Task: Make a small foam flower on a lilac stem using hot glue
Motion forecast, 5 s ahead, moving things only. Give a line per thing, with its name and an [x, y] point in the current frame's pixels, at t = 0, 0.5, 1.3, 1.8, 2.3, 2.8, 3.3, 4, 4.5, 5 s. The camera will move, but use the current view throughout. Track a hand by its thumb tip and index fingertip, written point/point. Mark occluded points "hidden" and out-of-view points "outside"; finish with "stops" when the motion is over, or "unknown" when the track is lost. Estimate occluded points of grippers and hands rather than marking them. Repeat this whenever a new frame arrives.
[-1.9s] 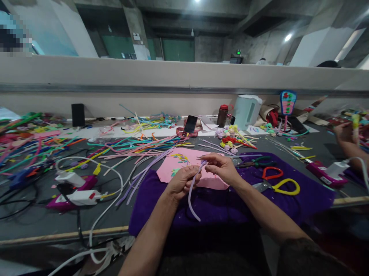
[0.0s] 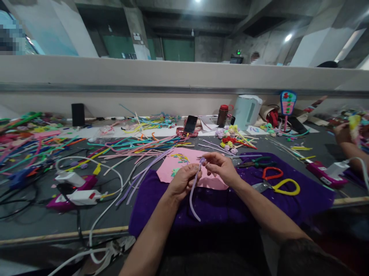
lilac pipe cleaner stem: [192, 190] [195, 190] [203, 190] [203, 190] [204, 190] [187, 191] [187, 193] [189, 186] [194, 192] [195, 198]
left hand: [200, 167]/[200, 172] [198, 164]/[197, 166] [196, 165]/[196, 168] [197, 166]/[194, 170] [199, 167]/[200, 169] [201, 173]/[200, 179] [204, 174]/[202, 179] [192, 161]/[191, 165] [202, 166]/[202, 169] [207, 171]/[206, 174]
right hand: [206, 167]/[203, 158] [196, 172]/[199, 176] [198, 177]/[202, 182] [197, 178]/[203, 183] [197, 175]/[203, 181] [207, 176]/[202, 165] [206, 174]/[202, 170] [217, 172]/[212, 168] [288, 182]/[273, 173] [290, 177]/[277, 171]

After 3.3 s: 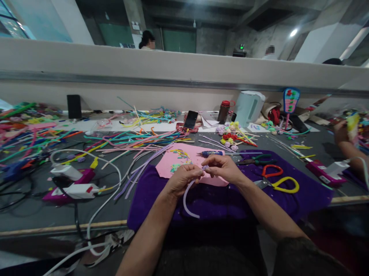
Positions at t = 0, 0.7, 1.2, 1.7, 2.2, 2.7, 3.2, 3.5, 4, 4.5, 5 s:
lilac pipe cleaner stem: [187, 189] [189, 182] [194, 189] [195, 194] [203, 191] [200, 188] [204, 183] [204, 184] [206, 183] stops
scissors with red and yellow handles: [269, 182] [269, 182] [269, 182] [273, 179] [294, 156] [216, 153] [208, 167] stops
left hand: [204, 171]/[202, 176] [193, 157]/[191, 161] [202, 163]/[202, 165] [207, 168]/[206, 170] [201, 166]/[199, 167] [193, 163]/[191, 165] [194, 164]/[192, 163] [194, 165]/[193, 164] [196, 166]/[195, 165] stops
right hand: [206, 171]/[203, 166] [218, 169]/[212, 164] [287, 180]/[273, 171] [290, 175]/[277, 169] [276, 171]/[275, 162] [210, 166]/[211, 157] [208, 177]/[210, 165] [206, 176]/[208, 164] [206, 177]/[210, 169] [207, 178]/[211, 170] [207, 178]/[213, 172]

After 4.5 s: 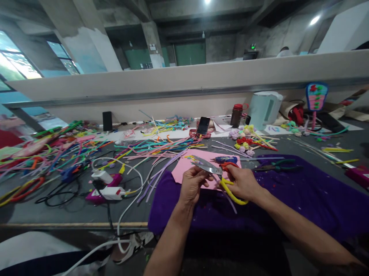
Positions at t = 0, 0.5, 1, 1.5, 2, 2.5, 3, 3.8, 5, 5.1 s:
lilac pipe cleaner stem: [221, 189] [221, 189] [222, 189] [219, 187] [223, 191] [224, 190] [223, 190] [221, 194] [210, 196] [209, 196]
scissors with red and yellow handles: [221, 173] [222, 173] [222, 173] [225, 170] [222, 173] [222, 173] [223, 174] [221, 162] [221, 170] [221, 171]
right hand: [221, 184]/[225, 176] [221, 184]/[227, 178] [222, 184]/[228, 178] [224, 180]/[227, 175] [221, 182]/[225, 175] [221, 183]/[226, 178] [223, 183]/[227, 179] [214, 180]/[215, 176] [222, 183]/[225, 173] [223, 182]/[225, 171]

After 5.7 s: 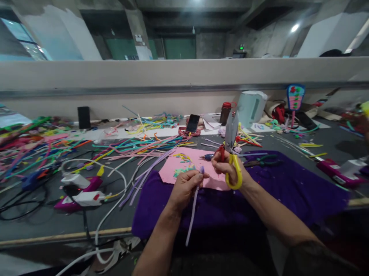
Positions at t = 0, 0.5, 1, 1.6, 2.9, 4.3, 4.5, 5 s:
lilac pipe cleaner stem: [194, 205] [198, 206] [198, 207] [199, 208] [207, 196] [206, 198] [205, 198] [201, 196]
scissors with red and yellow handles: [230, 151] [223, 157] [221, 157] [222, 158] [211, 164] stops
left hand: [203, 176]/[207, 178] [209, 176]/[211, 181] [210, 177]/[211, 183] [208, 177]/[209, 184] [199, 170]/[200, 168] [202, 174]/[203, 168] [201, 172]/[199, 172] [196, 170]/[195, 172]
right hand: [215, 167]/[217, 163] [212, 172]/[215, 166] [211, 173]/[214, 166] [209, 172]/[212, 167] [201, 180]/[201, 175] [200, 181]/[199, 176] [200, 182]/[200, 176] [201, 178]/[203, 174]

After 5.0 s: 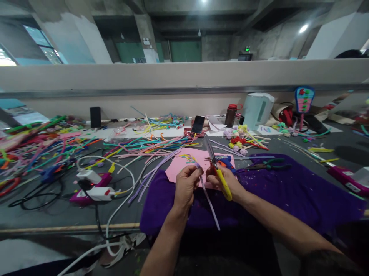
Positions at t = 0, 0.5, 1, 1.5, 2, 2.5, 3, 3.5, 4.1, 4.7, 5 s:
lilac pipe cleaner stem: [207, 195] [200, 197] stops
scissors with red and yellow handles: [216, 166] [212, 173] [212, 174] [211, 175] [210, 176] [210, 176] [211, 176] [211, 176] [215, 174] stops
left hand: [203, 170]/[201, 172] [193, 171]/[192, 172] stops
right hand: [208, 178]/[209, 174] [212, 185]/[215, 176] [210, 185]/[215, 177] [210, 186]/[215, 179] [209, 187]/[213, 179] [208, 187]/[213, 180] [209, 187]/[213, 178] [209, 186]/[213, 179] [215, 184]/[220, 178] stops

